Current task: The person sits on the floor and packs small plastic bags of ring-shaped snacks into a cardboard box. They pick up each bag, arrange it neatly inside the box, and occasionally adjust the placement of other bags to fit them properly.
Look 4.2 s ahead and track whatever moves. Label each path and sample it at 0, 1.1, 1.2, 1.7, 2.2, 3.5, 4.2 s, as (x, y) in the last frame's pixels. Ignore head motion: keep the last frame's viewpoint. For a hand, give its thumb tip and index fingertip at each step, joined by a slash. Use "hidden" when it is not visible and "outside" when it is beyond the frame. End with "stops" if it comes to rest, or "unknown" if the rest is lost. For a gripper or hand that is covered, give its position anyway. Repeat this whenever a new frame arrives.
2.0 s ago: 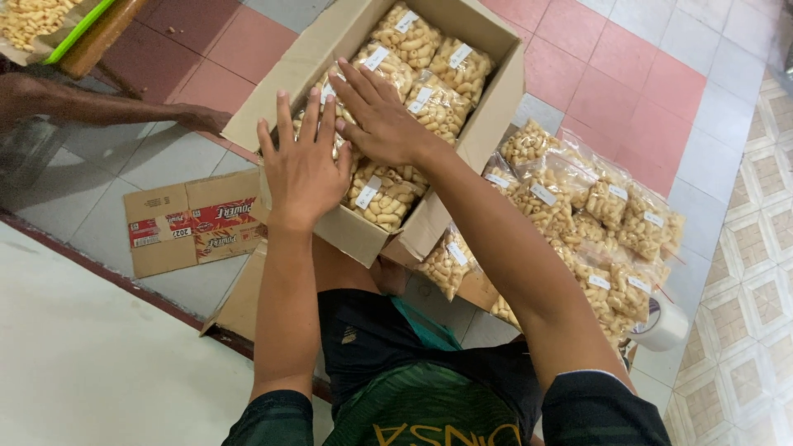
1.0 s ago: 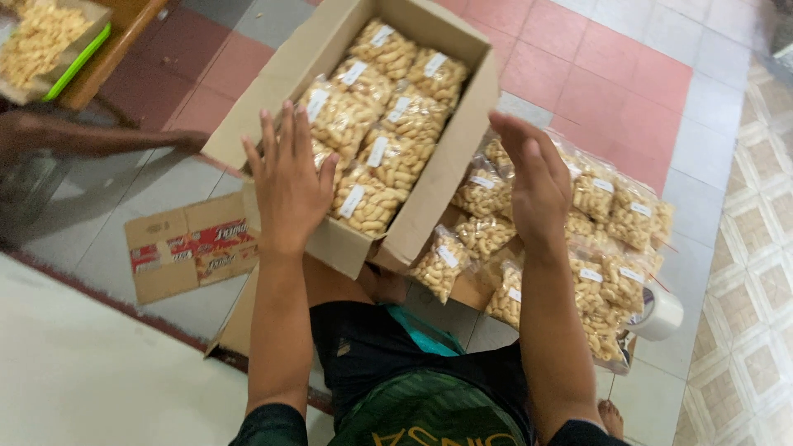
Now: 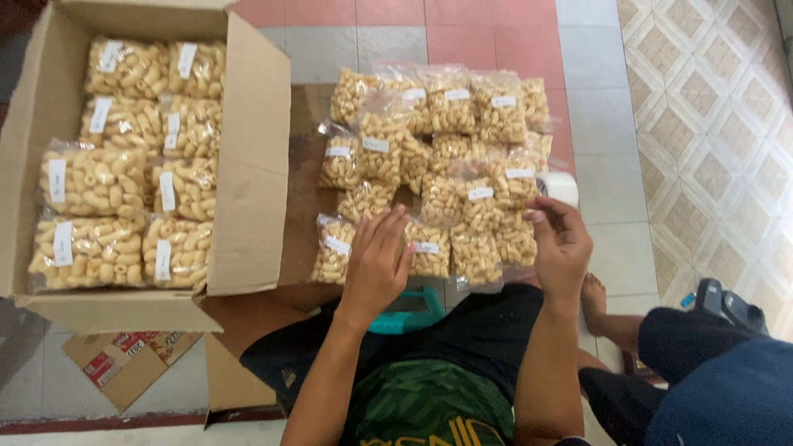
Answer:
clear labeled bag of snacks: (382, 149) (396, 151) (400, 155) (390, 200) (384, 203) (386, 217) (394, 230)
left hand: (414, 245)/(409, 215) (386, 128)/(383, 116) (390, 141)/(388, 128) (362, 179)/(375, 166) (355, 185)/(366, 181) (359, 205)/(368, 203) (363, 219)/(375, 218)
right hand: (534, 212)/(536, 199) (442, 182)/(453, 160) (425, 172)/(446, 142) (403, 178)/(403, 180) (407, 179)/(403, 176) (384, 207)/(396, 198) (427, 197)/(422, 190)

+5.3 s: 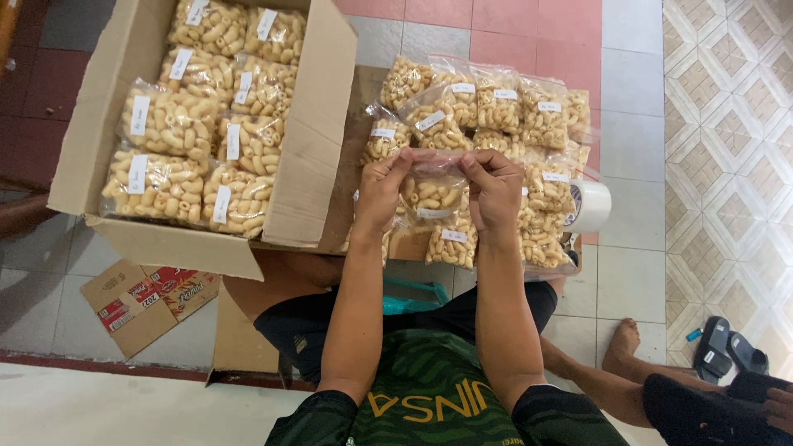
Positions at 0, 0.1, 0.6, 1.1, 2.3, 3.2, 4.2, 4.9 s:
clear labeled bag of snacks: (435, 191) (436, 189) (443, 169) (433, 164) (436, 159) (431, 158) (218, 54) (178, 70)
left hand: (410, 142)/(431, 160) (406, 137)/(432, 155) (432, 151)/(436, 139) (417, 145)/(417, 136) (391, 134)/(412, 131) (375, 160)/(375, 148) (211, 136)/(157, 100) (225, 144)/(154, 94)
right hand: (468, 156)/(470, 162) (470, 151)/(469, 158) (485, 136)/(480, 142) (429, 161)/(442, 142) (422, 175)/(479, 120) (445, 153)/(455, 113) (195, 64)/(164, 7) (138, 68)/(123, 40)

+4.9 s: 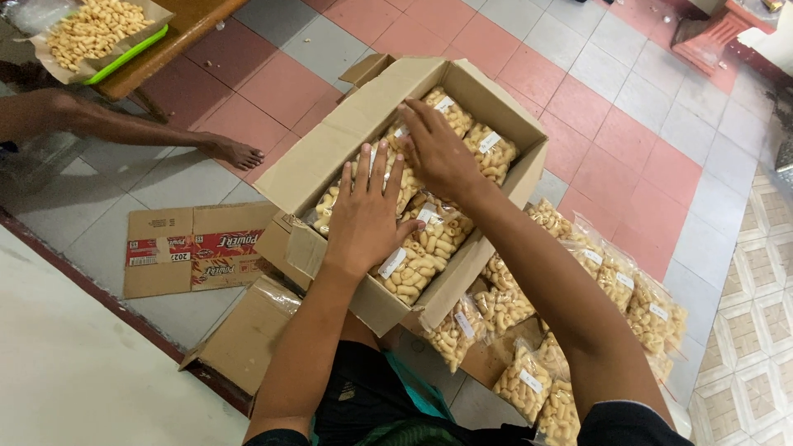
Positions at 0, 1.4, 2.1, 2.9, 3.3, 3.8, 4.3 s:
left hand: (427, 223)/(399, 160) (426, 230)/(399, 156) (423, 231)/(398, 156) (544, 278)/(556, 243) (589, 368)/(607, 344) (558, 356)/(568, 339) (536, 353)/(541, 337)
right hand: (402, 137)/(401, 112) (394, 175)/(404, 126) (505, 208)/(480, 155) (790, 417)/(698, 325) outside/(689, 378) (671, 407)/(647, 373) (617, 389)/(640, 377)

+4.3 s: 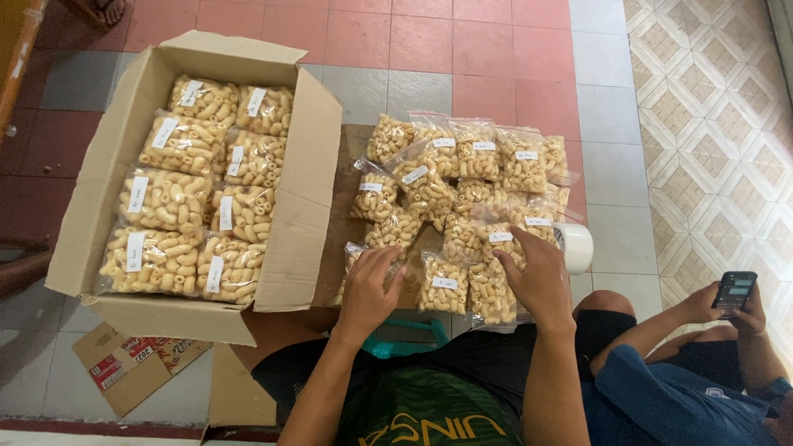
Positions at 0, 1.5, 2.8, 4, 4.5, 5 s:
clear labeled bag of snacks: (499, 245) (468, 235) (468, 275) (455, 298) (447, 308) (449, 310)
left hand: (403, 266)/(403, 250) (453, 232)/(461, 228) (457, 277)/(459, 255) (456, 299)/(457, 290) (429, 293)/(442, 284) (436, 294)/(448, 290)
right hand: (493, 252)/(511, 228) (475, 264)/(474, 259) (489, 268)/(491, 269) (473, 288)/(477, 286) (470, 284)/(464, 281) (467, 286)/(469, 289)

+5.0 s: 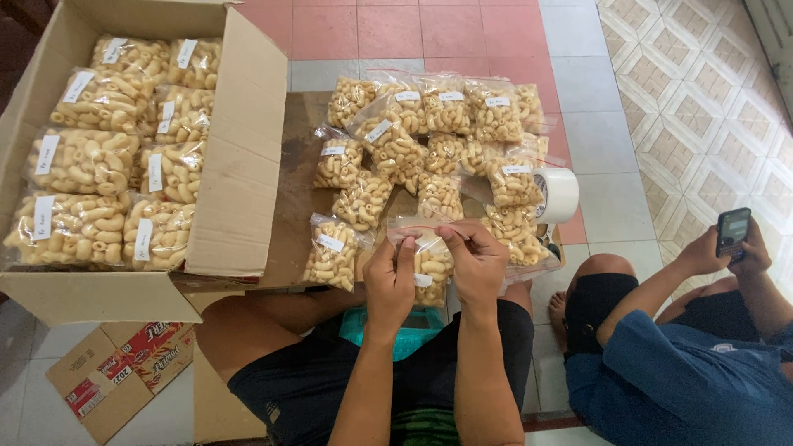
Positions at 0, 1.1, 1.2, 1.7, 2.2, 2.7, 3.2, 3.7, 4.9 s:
left hand: (404, 236)/(419, 232) (404, 236)/(417, 236) (400, 235)/(414, 235) (405, 233)/(418, 237) (386, 238)/(399, 235) (386, 240)/(398, 231) (388, 237)/(403, 224) (389, 242)/(411, 239) (410, 244)/(398, 221)
right hand: (441, 227)/(444, 231) (434, 229)/(443, 231) (426, 236)/(435, 218) (409, 243)/(420, 231) (420, 237)/(429, 235) (439, 226)/(441, 226) (443, 226)/(444, 231) (448, 225)/(449, 229) (454, 224)/(454, 226)

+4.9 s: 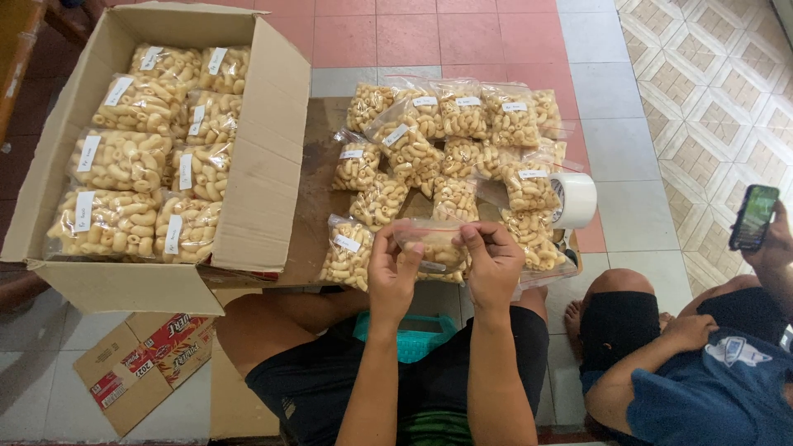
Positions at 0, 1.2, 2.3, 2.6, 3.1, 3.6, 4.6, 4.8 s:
clear labeled bag of snacks: (434, 250) (423, 224) (370, 250) (361, 245) (364, 237) (373, 157) (147, 48) (136, 59)
left hand: (422, 245)/(411, 223) (396, 242)/(399, 222) (351, 246)/(357, 220) (345, 250)/(345, 220) (350, 245)/(344, 222) (304, 275)/(287, 230) (127, 150)/(69, 132) (129, 149)/(72, 130)
right hand: (466, 226)/(466, 229) (486, 223)/(500, 211) (367, 284)/(402, 214) (351, 281)/(393, 215) (359, 267)/(392, 208) (392, 184)/(402, 134) (146, 20)/(150, 12) (135, 26)/(132, 14)

